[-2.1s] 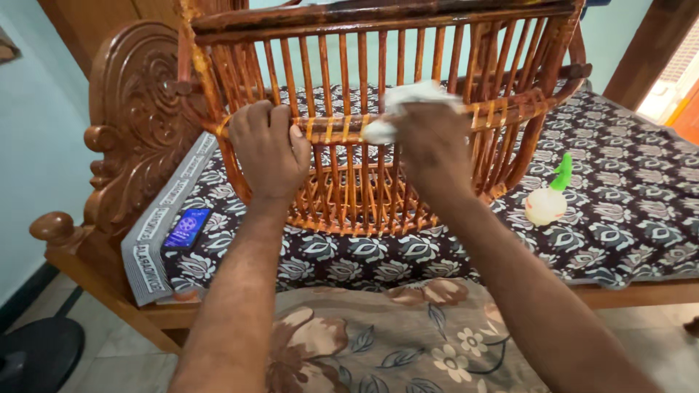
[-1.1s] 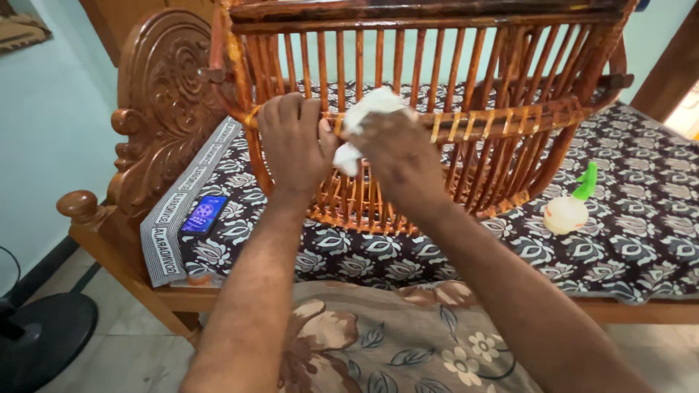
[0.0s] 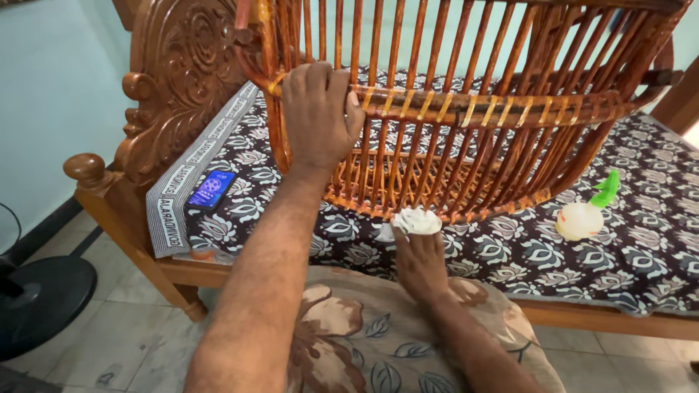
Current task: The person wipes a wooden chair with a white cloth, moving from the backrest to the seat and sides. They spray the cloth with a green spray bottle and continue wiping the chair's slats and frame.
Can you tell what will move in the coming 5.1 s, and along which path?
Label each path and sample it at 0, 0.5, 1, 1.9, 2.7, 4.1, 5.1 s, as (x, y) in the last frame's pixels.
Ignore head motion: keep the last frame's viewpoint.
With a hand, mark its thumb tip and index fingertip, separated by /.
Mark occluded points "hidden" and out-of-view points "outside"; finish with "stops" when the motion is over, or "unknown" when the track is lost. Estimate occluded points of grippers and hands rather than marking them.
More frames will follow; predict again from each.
wooden cane chair: (442, 104) (444, 110) (450, 103) (449, 101) (447, 97) (435, 87) (439, 89)
white cloth: (414, 223) (422, 145) (435, 163) (417, 222) (433, 179) (494, 122) (467, 189)
left hand: (353, 101)/(343, 80) (357, 99)/(347, 80) (355, 99)/(345, 79) (352, 104)/(344, 82) (386, 74)/(350, 38) (383, 74)/(345, 34) (382, 98)/(347, 61)
right hand: (402, 250)/(397, 223) (411, 176)/(411, 147) (438, 170)/(447, 149) (419, 230)/(420, 220) (434, 187)/(431, 179) (499, 138)/(495, 128) (454, 204)/(468, 186)

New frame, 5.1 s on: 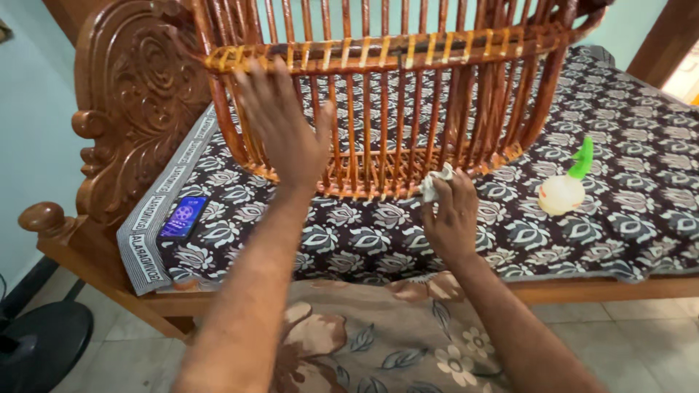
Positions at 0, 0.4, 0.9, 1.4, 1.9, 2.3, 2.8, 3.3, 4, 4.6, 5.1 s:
wooden cane chair: (388, 82) (389, 87) (391, 47) (382, 75) (377, 80) (375, 68) (364, 42) (375, 44) (368, 28) (359, 38) (360, 40)
white cloth: (436, 182) (435, 172) (443, 163) (447, 115) (438, 80) (442, 77) (372, 68) (415, 93) (364, 98) (530, 26) (565, 0)
left hand: (329, 99)/(281, 65) (347, 157)/(315, 127) (353, 148)/(322, 129) (341, 101)/(306, 73) (341, 76)/(300, 42) (339, 73)/(315, 39) (325, 92)/(311, 77) (342, 105)/(314, 83) (333, 108)/(303, 86) (338, 106)/(312, 83) (339, 104)/(313, 85)
right hand: (426, 200)/(436, 179) (424, 187)/(434, 169) (434, 176)/(441, 156) (430, 133)/(449, 114) (430, 104)/(443, 79) (426, 103)/(442, 79) (368, 86)/(363, 78) (419, 100)/(410, 98) (374, 117)/(362, 96) (514, 51)/(512, 36) (563, 14)/(557, 6)

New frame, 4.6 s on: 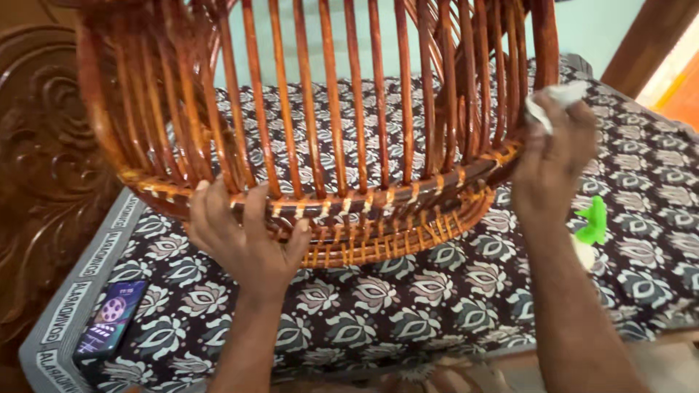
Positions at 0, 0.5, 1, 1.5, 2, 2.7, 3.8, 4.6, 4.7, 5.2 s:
white cloth: (553, 103) (596, 67) (560, 61) (565, 27) (567, 94) (575, 7) (532, 18) (533, 125) (544, 32) (499, 149)
left hand: (300, 222)/(261, 188) (301, 215)/(263, 187) (504, 138)/(495, 64) (475, 116)/(508, 86) (472, 120)/(504, 91) (473, 131)/(475, 76) (479, 148)/(484, 131) (514, 143)/(486, 91) (514, 137)/(479, 73) (457, 98)/(449, 77)
right hand: (532, 134)/(527, 112) (593, 84)/(584, 73) (544, 96)/(537, 63) (557, 24)/(557, 11) (549, 97)/(552, 98) (572, 22)/(583, 4) (502, 55)/(523, 3) (557, 131)/(541, 118) (507, 93)/(501, 70) (471, 180)/(468, 156)

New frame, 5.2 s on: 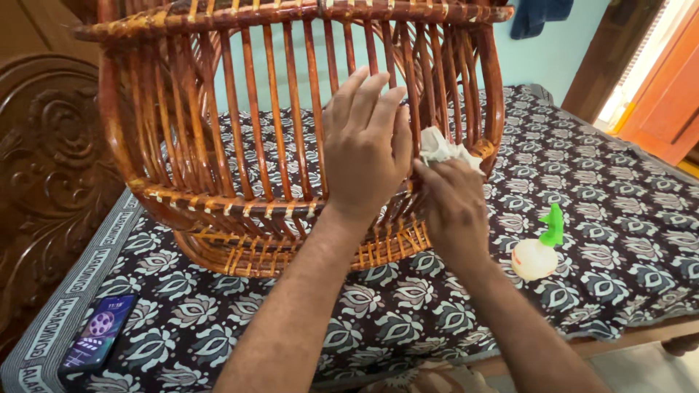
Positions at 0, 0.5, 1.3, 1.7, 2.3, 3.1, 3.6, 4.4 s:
wooden cane chair: (300, 131) (282, 130) (324, 136) (319, 141) (329, 147) (330, 144) (309, 153) (295, 146)
white cloth: (446, 151) (401, 78) (291, 89) (276, 67) (290, 64) (294, 75) (243, 111) (453, 194)
left hand: (405, 109)/(398, 91) (367, 104)/(359, 60) (341, 140)/(325, 117) (332, 117)/(324, 67) (344, 102)/(330, 46) (346, 116)/(323, 68) (242, 96)/(233, 101) (448, 203)/(442, 191)
right hand: (425, 178)/(420, 158) (370, 143)/(373, 105) (370, 95)/(361, 58) (374, 100)/(363, 67) (363, 114)/(355, 70) (365, 114)/(357, 74) (369, 116)/(359, 75) (457, 210)/(466, 173)

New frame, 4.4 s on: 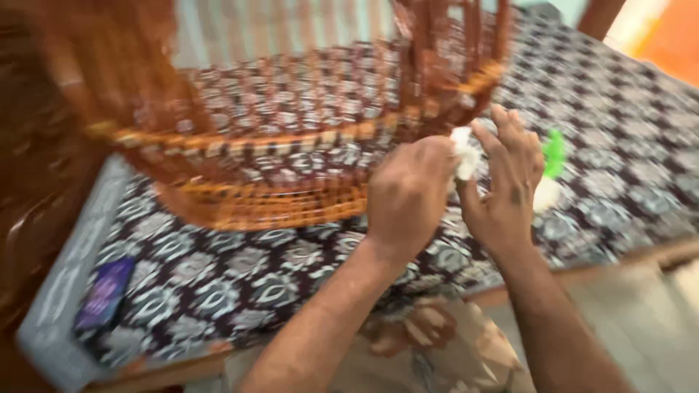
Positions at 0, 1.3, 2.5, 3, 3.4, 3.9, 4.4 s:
white cloth: (465, 153) (496, 44) outside outside outside outside (293, 7)
spray bottle with green nozzle: (548, 180) (584, 164) (320, 235) (404, 233) (388, 222) (385, 223) (374, 223)
left hand: (458, 163)/(452, 150) (441, 35)/(466, 12) outside (276, 2)/outside outside outside outside
right hand: (468, 172)/(481, 130) (620, 104)/(607, 82) (368, 111)/(355, 78) (397, 123)/(383, 93) (393, 105)/(378, 82) (386, 115)/(376, 94) (377, 110)/(365, 85)

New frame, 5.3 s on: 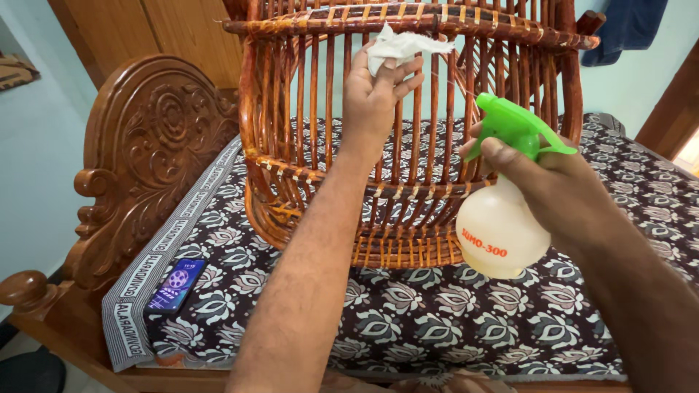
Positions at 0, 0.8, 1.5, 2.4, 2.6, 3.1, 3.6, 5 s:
wooden cane chair: (413, 131) (413, 131) (413, 131) (413, 131) (413, 131) (413, 131) (413, 131) (328, 152)
white cloth: (402, 48) (404, 63) (481, 140) (555, 275) (555, 271) (534, 250) (436, 155) (326, 52)
spray bottle with green nozzle: (505, 205) (506, 207) (542, 196) (594, 277) (594, 276) (589, 246) stops
left hand: (388, 56)/(390, 39) (394, 86)/(396, 37) (475, 132)/(488, 117) (549, 283)/(561, 263) (556, 281)/(558, 265) (518, 241)/(526, 234) (354, 165)/(346, 125) (316, 176)/(297, 168)
right hand: (488, 144)/(474, 134) (492, 147)/(479, 136) (545, 169)/(535, 132) (586, 267)/(605, 259) (583, 276)/(616, 262) (557, 258)/(564, 234) (434, 154)/(446, 151) (332, 100)/(329, 56)

